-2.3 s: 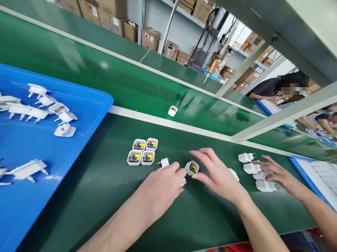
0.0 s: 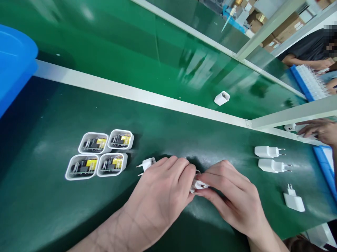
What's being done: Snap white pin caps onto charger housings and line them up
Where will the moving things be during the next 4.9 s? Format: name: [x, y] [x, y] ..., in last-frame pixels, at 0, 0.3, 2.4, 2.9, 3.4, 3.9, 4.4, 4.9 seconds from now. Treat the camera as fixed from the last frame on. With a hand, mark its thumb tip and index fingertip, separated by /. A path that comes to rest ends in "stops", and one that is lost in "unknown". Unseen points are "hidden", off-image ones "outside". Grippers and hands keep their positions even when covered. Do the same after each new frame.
white charger housing: [194, 182] [194, 182] [238, 163] stops
white two-pin cap: [200, 185] [198, 184] [249, 165] stops
white charger housing: [222, 98] [222, 98] [245, 97] [157, 191] [165, 203] [176, 191] stops
white two-pin cap: [148, 165] [148, 165] [148, 165] [148, 165] [163, 164] [192, 155] [187, 189] [184, 192]
right hand: [201, 188]/[196, 182] [201, 188]/[192, 181] [233, 90]/[235, 94] [142, 202]/[137, 170] [157, 178]/[150, 166] [192, 171]/[181, 153] [187, 195]/[184, 191] [186, 196]/[176, 192]

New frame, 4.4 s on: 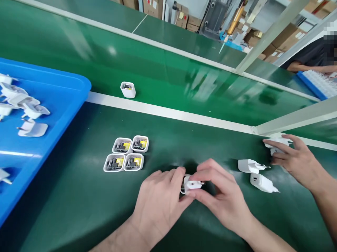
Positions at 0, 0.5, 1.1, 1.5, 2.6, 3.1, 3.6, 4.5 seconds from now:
white charger housing: [128, 90] [128, 90] [128, 90] [128, 90] [128, 90] [128, 90] [200, 127] [203, 165]
left hand: [181, 184]/[183, 181] [185, 183]/[184, 186] [184, 185]/[183, 188] [184, 185]/[183, 189] outside unknown
right hand: [194, 187]/[190, 181] [194, 191]/[184, 181] [193, 191]/[189, 184] [191, 191]/[188, 187] [236, 164]/[229, 158] [251, 143]/[251, 146] [190, 125]/[193, 120] [194, 234]/[191, 205]

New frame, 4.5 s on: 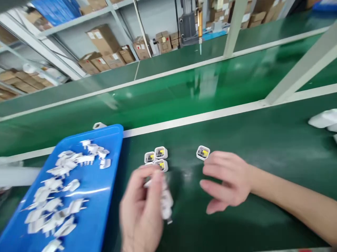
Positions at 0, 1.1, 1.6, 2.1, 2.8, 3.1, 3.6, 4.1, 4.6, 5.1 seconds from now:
white charger housing: [203, 153] [204, 154] [204, 156] [201, 155] [207, 158] [281, 154] stops
white two-pin cap: [165, 200] [201, 143] [200, 151] [201, 152] [207, 159] [290, 160] stops
white charger housing: [99, 126] [99, 126] [99, 126] [99, 126] [99, 126] [99, 126] [180, 106] [228, 143] [223, 151] [224, 163]
white two-pin cap: hidden hidden hidden hidden hidden hidden hidden hidden [200, 155] [213, 153]
left hand: [165, 171]/[170, 171] [209, 159]/[205, 146] [205, 154]/[202, 153] [205, 155]/[202, 155] [217, 161]/[204, 148] [207, 155]/[203, 150] [191, 162]/[197, 154] [189, 155]/[188, 147] [195, 163]/[189, 135] [214, 163]/[212, 154]
right hand: [207, 201]/[201, 183] [207, 148]/[203, 142] [207, 153]/[201, 151] [211, 154]/[202, 153] [217, 149]/[215, 148] [280, 121]/[287, 111] [159, 120]/[158, 112] [212, 164]/[203, 144] [202, 158]/[196, 150] [219, 156]/[209, 149]

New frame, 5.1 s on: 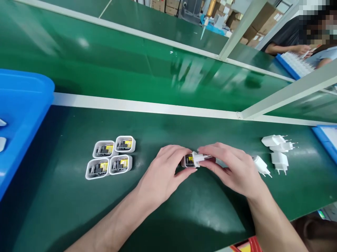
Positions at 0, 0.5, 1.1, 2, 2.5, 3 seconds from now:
white charger housing: [189, 161] [185, 162] [183, 163] [217, 164] [259, 167] hidden
white two-pin cap: [199, 159] [196, 166] [192, 162] [226, 149] [264, 163] hidden
left hand: [192, 167]/[192, 157] [189, 169]/[191, 158] [190, 167]/[192, 159] [191, 167]/[191, 149] [188, 165]/[190, 155] [187, 164]/[190, 155]
right hand: [203, 162]/[196, 154] [198, 174]/[195, 162] [197, 164]/[192, 162] [229, 150]/[228, 144] [258, 162]/[255, 154] [248, 150]/[240, 143]

